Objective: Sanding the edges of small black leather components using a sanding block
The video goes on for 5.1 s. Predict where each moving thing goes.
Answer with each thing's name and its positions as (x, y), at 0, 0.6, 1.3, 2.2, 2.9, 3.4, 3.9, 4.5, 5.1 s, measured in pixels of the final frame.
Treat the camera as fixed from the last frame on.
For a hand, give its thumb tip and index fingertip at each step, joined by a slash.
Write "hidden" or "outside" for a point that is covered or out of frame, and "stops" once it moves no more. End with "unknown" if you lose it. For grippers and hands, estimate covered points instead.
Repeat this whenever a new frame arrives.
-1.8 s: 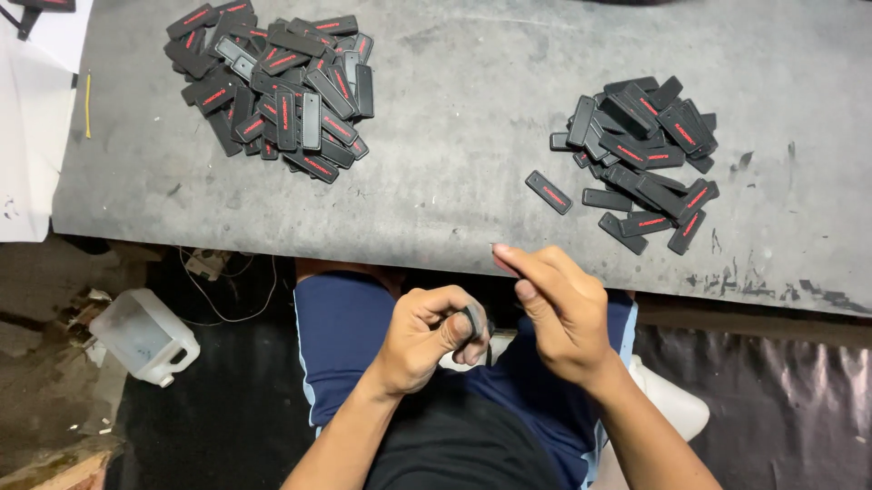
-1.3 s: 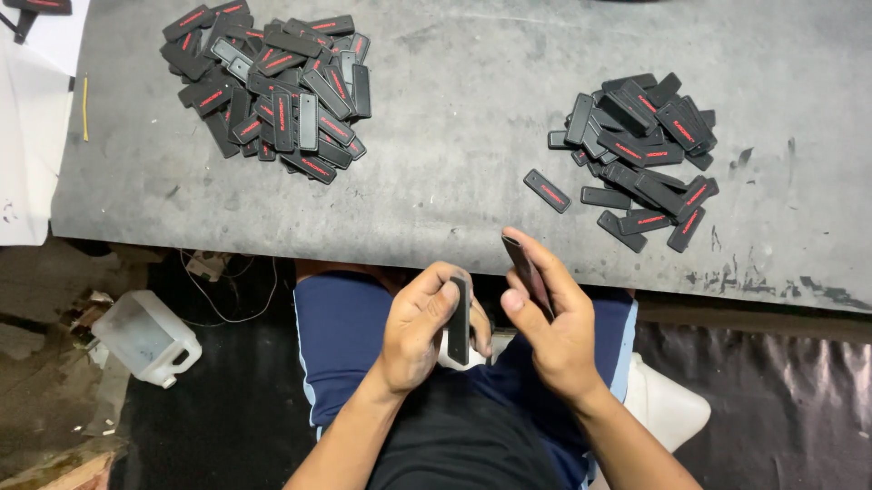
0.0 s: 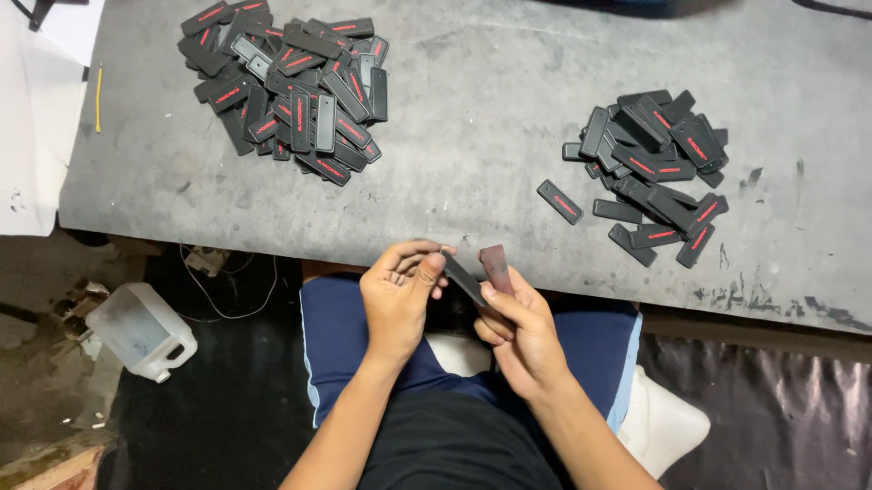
black leather tab: (466, 282) (423, 202) (378, 118) stops
black leather tab: (559, 201) (559, 201) (539, 203) (469, 287) (473, 290) (476, 285) (483, 286) (480, 291) (479, 309)
reddish-brown sanding strip: (496, 272) (422, 131) (573, 206) (482, 287) (465, 332) (466, 329) (477, 319) (474, 327) (500, 281)
left hand: (441, 251)/(437, 242) (378, 225)/(395, 234) (467, 224)/(477, 227) (469, 240)/(484, 275) (480, 249)/(488, 286) (482, 245)/(489, 279) (485, 246)/(492, 282) (482, 249)/(493, 292) (482, 253)/(487, 289)
right hand: (480, 289)/(476, 258) (394, 137)/(420, 117) (543, 213)/(570, 181) (486, 307)/(476, 279) (489, 328)/(466, 303) (488, 331)/(465, 304) (493, 325)/(473, 299) (505, 323)/(476, 297) (509, 304)/(489, 274)

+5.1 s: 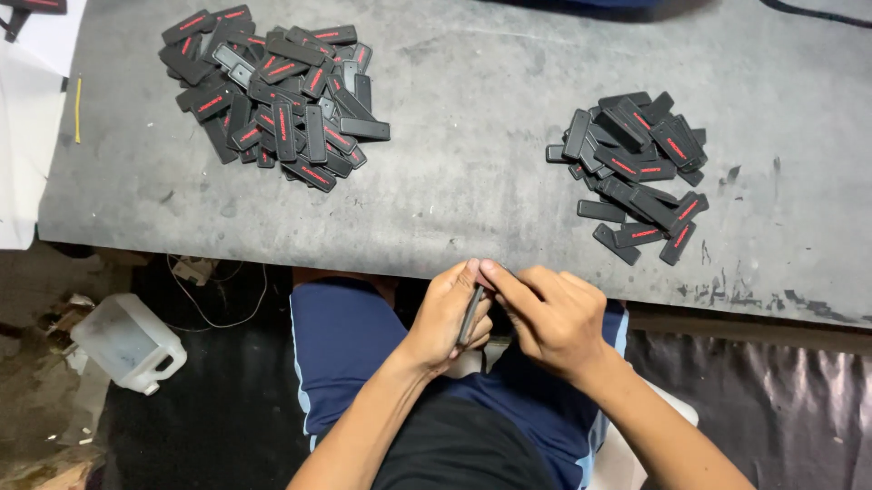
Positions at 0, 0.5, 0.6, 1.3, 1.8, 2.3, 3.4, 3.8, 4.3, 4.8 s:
reddish-brown sanding strip: (490, 287) (486, 294) (477, 312) (492, 299) (475, 328) (477, 323) (463, 344) (476, 309) (469, 332) (515, 242)
right hand: (501, 310)/(479, 281) (501, 322)/(478, 292) (491, 333)/(466, 307) (502, 314)/(486, 282) (498, 339)/(472, 313) (493, 327)/(474, 307) (492, 341)/(464, 319) (492, 324)/(470, 298) (493, 329)/(468, 304) (485, 277)/(502, 209)

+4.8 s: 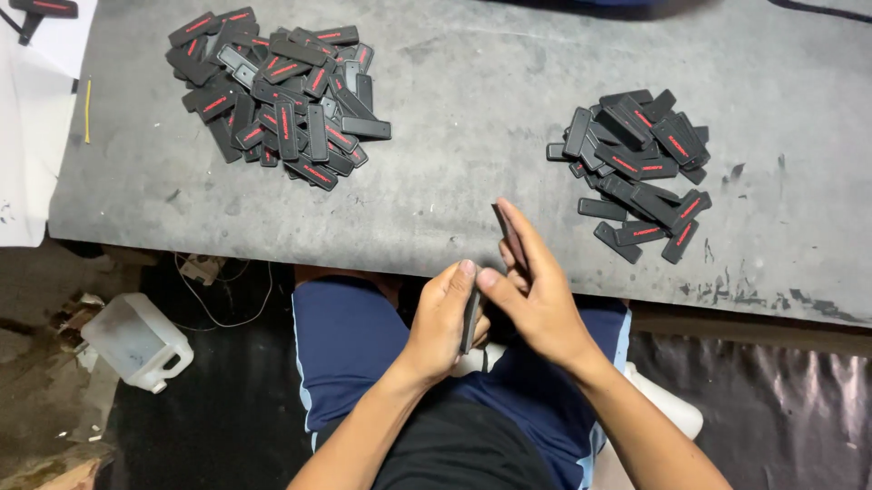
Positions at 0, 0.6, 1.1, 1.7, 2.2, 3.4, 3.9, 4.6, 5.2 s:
black leather tab: (471, 316) (466, 328) (460, 331) (452, 305) (480, 310) (479, 319) (476, 315) stops
reddish-brown sanding strip: (511, 238) (514, 242) (515, 240) (499, 279) (530, 306) (488, 305) stops
left hand: (467, 260)/(482, 293) (463, 267)/(481, 305) (460, 264)/(483, 304) (436, 254)/(460, 290) (474, 293)/(483, 291) (487, 302)/(493, 304) (479, 295)/(485, 299) stops
right hand: (480, 273)/(498, 206) (469, 294)/(511, 203) (467, 290)/(515, 205) (449, 358)/(503, 243) (489, 318)/(528, 265) (500, 321)/(490, 287) (500, 320)/(489, 290) (495, 321)/(483, 292) (496, 328)/(484, 296)

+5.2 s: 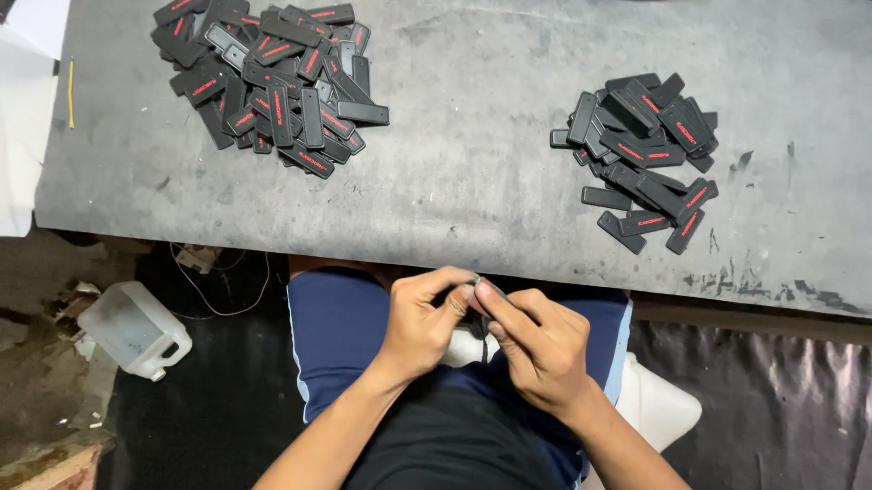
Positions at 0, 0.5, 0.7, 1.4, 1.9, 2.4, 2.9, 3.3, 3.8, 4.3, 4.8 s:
black leather tab: (474, 308) (479, 322) (477, 325) (502, 344) (480, 304) (455, 303) (460, 327) (459, 327) (459, 326) (468, 303) (461, 322)
reddish-brown sanding strip: (484, 302) (482, 306) (519, 280) (529, 281) (536, 314) (463, 340) (484, 298) (476, 307) (478, 310) (461, 350) (480, 309)
left hand: (480, 290)/(484, 297) (484, 307)/(489, 318) (486, 313)/(492, 332) (506, 340)/(505, 342) (466, 287)/(461, 274) (445, 253)/(469, 284) (464, 261)/(477, 300) (470, 263)/(476, 301) (474, 259)/(476, 300) (475, 255)/(481, 292) (479, 255)/(477, 303)
right hand: (497, 323)/(485, 291) (500, 324)/(481, 289) (536, 288)/(501, 265) (511, 292)/(514, 245) (498, 319)/(544, 267) (476, 357)/(465, 326) (485, 319)/(474, 293) (483, 327)/(468, 302) (489, 320)/(473, 295) (479, 361)/(452, 336) (488, 329)/(469, 305)

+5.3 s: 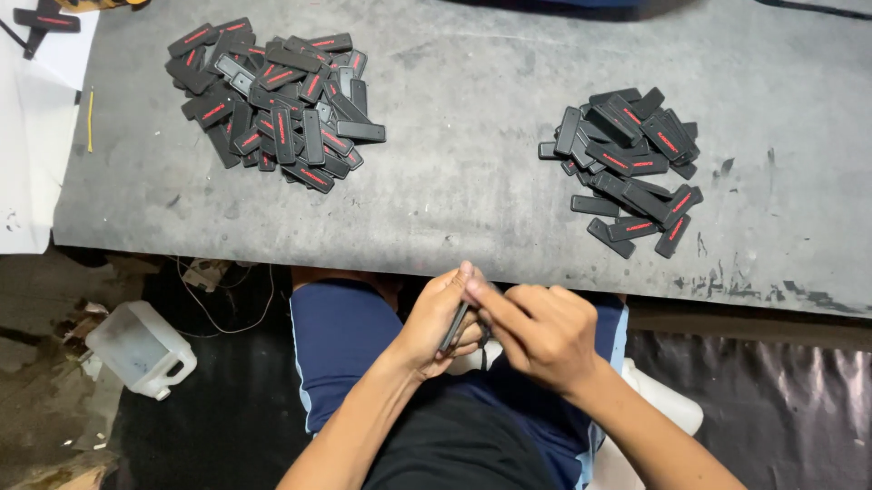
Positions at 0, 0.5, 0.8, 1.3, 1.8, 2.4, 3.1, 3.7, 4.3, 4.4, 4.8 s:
black leather tab: (456, 321) (460, 315) (460, 308) (457, 309) (459, 309) (457, 316) (467, 332) (470, 305) (467, 302) (477, 325) (471, 311)
reddish-brown sanding strip: (477, 299) (460, 341) (453, 346) (451, 346) (455, 340) (508, 246) (527, 246) (517, 316) (484, 307) (483, 301) (484, 299)
left hand: (470, 261)/(476, 298) (471, 261)/(474, 301) (465, 256)/(469, 298) (466, 256)/(472, 296) (463, 253)/(468, 292) (465, 258)/(468, 301) (461, 274)/(471, 317) (480, 307)/(483, 304) (469, 298)/(475, 297) (480, 304)/(483, 310) (473, 290)/(477, 291)
right hand: (486, 329)/(468, 302) (477, 338)/(456, 315) (471, 350)/(449, 325) (468, 353)/(448, 327) (467, 348)/(451, 321) (509, 263)/(498, 234) (499, 268)/(530, 215) (483, 321)/(529, 273) (497, 324)/(488, 289) (498, 319)/(487, 287) (497, 316)/(486, 285)

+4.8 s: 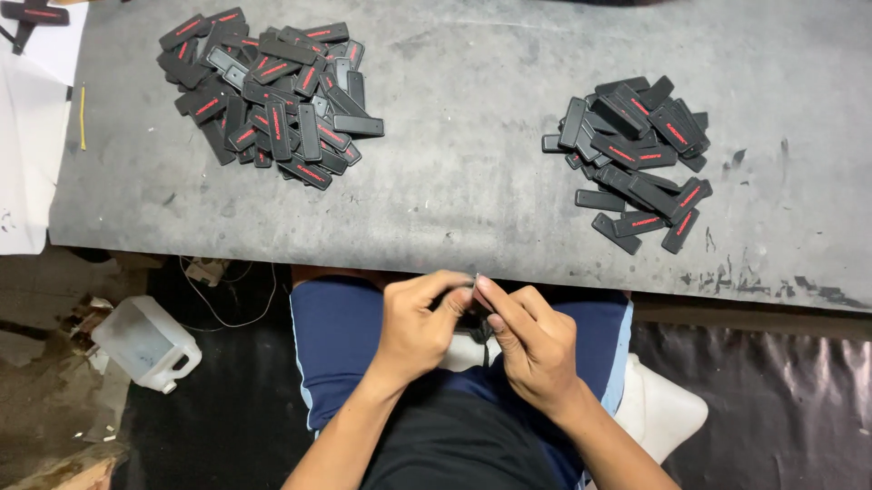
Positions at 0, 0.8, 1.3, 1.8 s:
black leather tab: (470, 310) (463, 309) (472, 319) (453, 291)
left hand: (472, 289)/(476, 290) (463, 285)/(468, 286) (475, 294)/(476, 303) (450, 284)/(456, 300)

